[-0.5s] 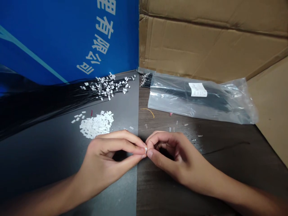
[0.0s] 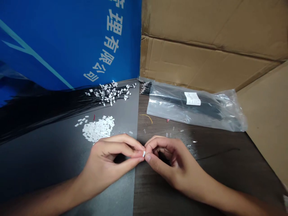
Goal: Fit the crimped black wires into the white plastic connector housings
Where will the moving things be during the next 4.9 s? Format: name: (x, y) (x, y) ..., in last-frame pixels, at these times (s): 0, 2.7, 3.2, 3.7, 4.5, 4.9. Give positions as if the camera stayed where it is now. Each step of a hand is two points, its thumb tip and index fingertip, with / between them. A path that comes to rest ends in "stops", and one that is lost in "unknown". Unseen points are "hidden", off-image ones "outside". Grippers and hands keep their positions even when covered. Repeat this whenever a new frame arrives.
black crimped wire: hidden hidden hidden hidden (203, 147) (195, 150)
white connector housing: hidden hidden hidden (85, 122) (117, 142) (142, 157)
left hand: (143, 153)/(146, 163) (0, 58)/(61, 73) (84, 101)/(95, 97) (82, 120)/(85, 123) (144, 148)/(149, 150) (142, 154)/(142, 159)
right hand: (137, 163)/(145, 163) (141, 64)/(138, 65) unknown

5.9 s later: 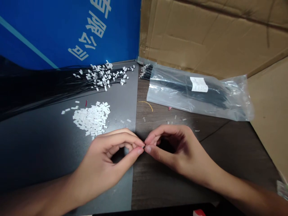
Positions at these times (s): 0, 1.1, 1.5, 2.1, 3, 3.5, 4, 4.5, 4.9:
black crimped wire: (202, 140) (207, 144) (204, 144) (204, 145) (203, 146) stops
left hand: (143, 146)/(147, 153) (138, 145)/(145, 154) (143, 148)/(149, 151) (142, 145)/(149, 150) (147, 151)/(146, 145) (148, 153)/(146, 151) (144, 152)/(150, 154) (145, 149)/(152, 153) (143, 151)/(153, 155)
right hand: (137, 157)/(143, 150) (148, 145)/(153, 148) (148, 153)/(149, 155) (147, 151)/(148, 154) (148, 151)/(148, 157) (149, 154)/(149, 158) (150, 156)/(149, 159) stops

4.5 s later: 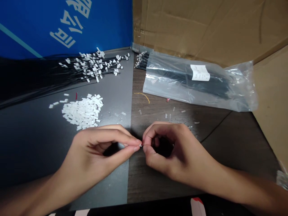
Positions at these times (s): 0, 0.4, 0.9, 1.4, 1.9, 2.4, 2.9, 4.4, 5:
black crimped wire: (202, 140) (203, 140) (204, 142) (202, 140) (199, 141) (199, 141) (209, 144) (185, 127) (138, 158)
white connector housing: (140, 145) (140, 145) (141, 145) (140, 145) (139, 142) (138, 140) (137, 142) (124, 138) (110, 126)
left hand: (139, 143)/(147, 148) (138, 145)/(147, 150) (138, 145)/(148, 150) (137, 143)/(146, 149) (137, 142)/(144, 148) (138, 141)/(145, 146) (140, 146)/(141, 144) (130, 138)/(129, 139) (113, 126)/(117, 129)
right hand: (145, 152)/(145, 155) (145, 152)/(145, 155) (145, 151)/(145, 156) (143, 152)/(145, 156) (140, 151)/(142, 154) (135, 153)/(142, 153) (134, 149)/(141, 152) (115, 149)/(123, 150) (140, 109)/(137, 117)

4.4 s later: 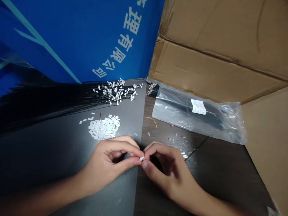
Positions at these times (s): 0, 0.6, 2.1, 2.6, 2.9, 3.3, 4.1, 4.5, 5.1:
black crimped wire: (188, 157) (156, 177) hidden hidden hidden hidden hidden hidden hidden
white connector housing: (142, 158) (136, 148) hidden hidden hidden hidden hidden hidden hidden
black crimped wire: hidden hidden (175, 55) hidden hidden hidden (206, 153) (210, 168) (211, 163)
left hand: (146, 158)/(147, 160) (140, 150)/(139, 151) unknown
right hand: (135, 166)/(141, 168) (156, 137)/(152, 142) (204, 25)/(189, 37) unknown

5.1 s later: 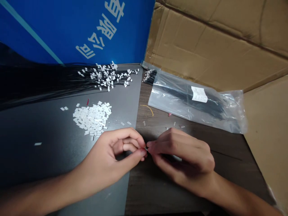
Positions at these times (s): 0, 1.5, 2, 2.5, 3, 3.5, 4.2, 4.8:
black crimped wire: (216, 151) (152, 142) (179, 152) (219, 168) (215, 166) (211, 161) (210, 155) (209, 153)
white connector housing: (145, 149) (143, 141) (145, 145) (147, 149) (145, 147) stops
left hand: (146, 153)/(144, 152) (142, 139)/(144, 147) (141, 151)/(149, 164) (145, 151)/(147, 151) (148, 153)/(145, 149) (148, 147)/(147, 149) (148, 149)/(146, 149) (150, 150)/(146, 147)
right hand: (153, 150)/(146, 158) (164, 147)/(156, 155) (140, 166)/(149, 166) (151, 149)/(149, 158) (149, 149)/(146, 160) (150, 151)/(147, 161) (151, 151)/(148, 158) (151, 149)/(149, 157)

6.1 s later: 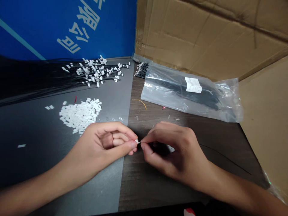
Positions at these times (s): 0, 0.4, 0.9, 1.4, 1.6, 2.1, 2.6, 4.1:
white connector housing: (137, 142) (137, 143) (138, 144) (139, 143) (138, 143) (138, 144) (139, 145) (138, 151)
left hand: (140, 143)/(135, 142) (140, 144)/(137, 144) (139, 146)/(139, 146) (139, 146)/(141, 146) (139, 147)/(142, 147) (140, 147)/(140, 146) (140, 147)/(139, 151) (136, 147)/(141, 155)
right hand: (144, 144)/(142, 154) (144, 144)/(140, 152) (143, 145)/(141, 153) (144, 146)/(142, 154) (144, 148)/(141, 156) (144, 148)/(141, 155) (142, 149)/(141, 158) (122, 162)/(145, 159)

